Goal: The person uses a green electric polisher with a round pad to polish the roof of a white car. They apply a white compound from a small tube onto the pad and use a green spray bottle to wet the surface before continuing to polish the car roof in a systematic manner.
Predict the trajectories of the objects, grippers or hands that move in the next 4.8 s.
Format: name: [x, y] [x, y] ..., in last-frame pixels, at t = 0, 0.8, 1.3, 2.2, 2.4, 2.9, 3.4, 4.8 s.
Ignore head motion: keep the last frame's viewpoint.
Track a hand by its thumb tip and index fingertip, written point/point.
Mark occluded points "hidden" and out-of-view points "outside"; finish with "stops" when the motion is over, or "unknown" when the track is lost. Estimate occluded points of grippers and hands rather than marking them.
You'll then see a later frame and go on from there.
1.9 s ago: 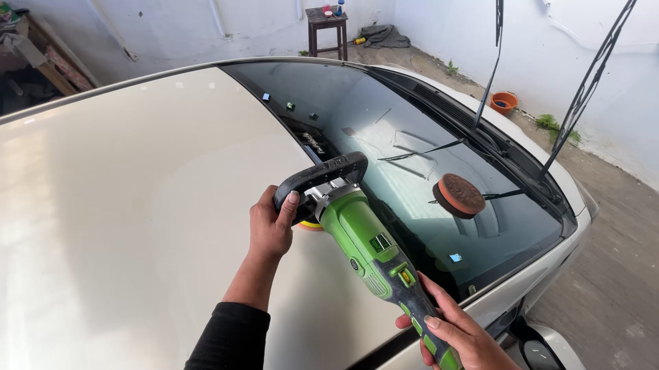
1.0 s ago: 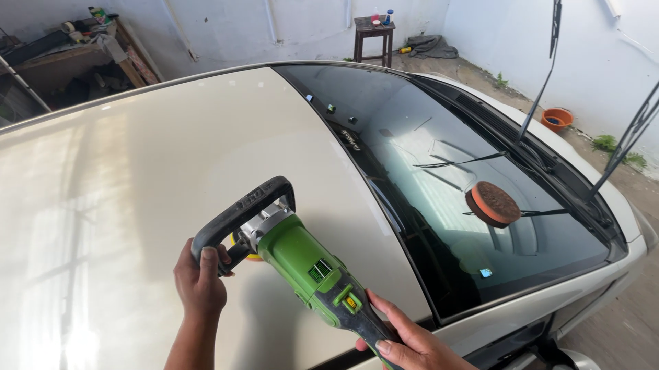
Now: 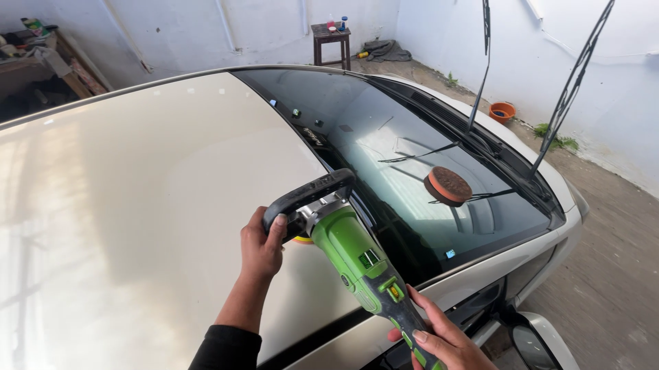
green electric polisher: [347, 245] [294, 272] [381, 260] [258, 330] [302, 322] [419, 306] [355, 341] [398, 299]
left hand: [282, 215]/[282, 222] [203, 263]/[216, 263] [324, 222]/[318, 232] [136, 341]/[160, 331] [198, 319]/[214, 319] [359, 265]/[349, 269] [264, 324]/[268, 316] [338, 262]/[329, 266]
right hand: [419, 336]/[403, 291] [383, 356]/[360, 305] [453, 356]/[435, 309] outside/[335, 359] outside/[373, 361] outside/[481, 358] outside outside/[466, 352]

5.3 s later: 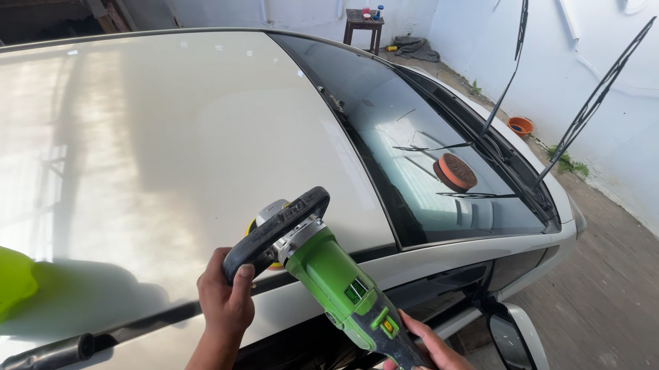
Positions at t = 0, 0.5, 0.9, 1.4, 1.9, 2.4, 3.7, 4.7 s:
green electric polisher: [328, 273] [282, 228] [262, 166] [253, 111] [268, 148] [290, 239] [280, 144] [315, 193]
left hand: [245, 263]/[247, 261] [198, 211]/[207, 216] [186, 148]/[197, 163] [183, 81]/[194, 102] [198, 125]/[206, 140] [203, 233]/[214, 238] [214, 116]/[222, 134] [251, 158]/[256, 174]
right hand: [410, 367]/[399, 311] [360, 310]/[344, 264] [326, 229]/[318, 200] [305, 155]/[302, 135] [327, 201]/[320, 174] [373, 313]/[353, 270] [329, 196]/[323, 174] [375, 263]/[372, 231]

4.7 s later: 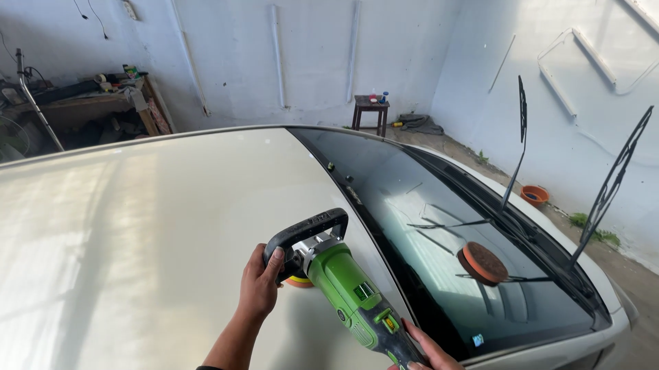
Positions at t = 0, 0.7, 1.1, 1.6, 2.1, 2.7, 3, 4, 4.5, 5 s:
green electric polisher: [342, 281] outside [391, 330] [362, 219] [363, 187] [394, 224] [412, 264] outside [429, 340] [390, 255]
left hand: [277, 247]/[281, 262] [318, 347]/[316, 353] [321, 287]/[318, 299] [307, 187]/[307, 203] [318, 152]/[315, 170] [351, 191]/[345, 206] [366, 227]/[357, 239] [417, 331]/[400, 338] [372, 297]/[363, 306] [341, 218]/[335, 232]
right hand: [411, 364]/[402, 319] outside outside [421, 282]/[409, 254] [418, 229]/[406, 211] [459, 283]/[446, 257] [488, 339]/[469, 301] outside outside [459, 333]/[445, 300]

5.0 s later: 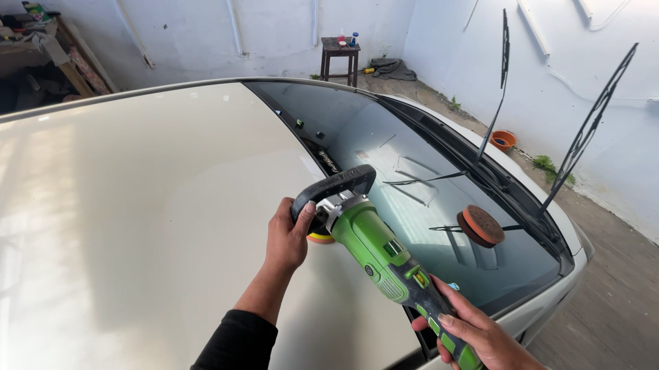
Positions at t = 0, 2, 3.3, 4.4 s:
green electric polisher: [369, 239] [278, 351] [127, 284] [80, 314]
left hand: [310, 203]/[305, 218] outside outside [338, 348]/[306, 307]
right hand: [445, 319]/[429, 280] outside [99, 359]/[105, 277] [295, 315]/[298, 268]

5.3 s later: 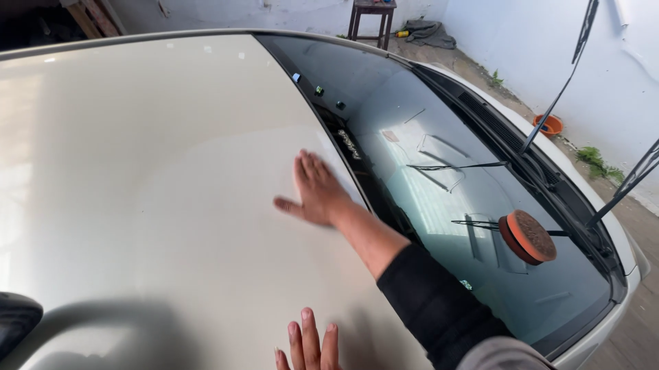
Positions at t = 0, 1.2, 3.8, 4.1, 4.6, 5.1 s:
left hand: [324, 325]/[329, 326] outside outside outside outside outside
right hand: [278, 201]/[299, 156] outside outside outside outside outside

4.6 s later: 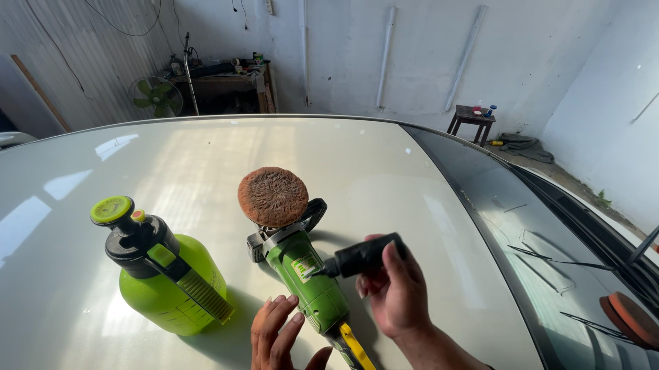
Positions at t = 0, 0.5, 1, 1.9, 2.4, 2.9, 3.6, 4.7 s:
small black compound bottle: [364, 256] [301, 152] [287, 152] [321, 159] [310, 171] [304, 186] outside outside
left hand: [334, 341]/[303, 314] [294, 299]/[270, 267] [302, 304]/[287, 266] [301, 304]/[289, 268] [300, 305]/[290, 269] [296, 305]/[287, 271] outside outside
right hand: [391, 251]/[370, 243] [299, 169]/[304, 150] [286, 160]/[290, 166] [322, 162]/[325, 169] [311, 176]/[311, 179] [299, 200]/[306, 184] outside outside/[239, 353]

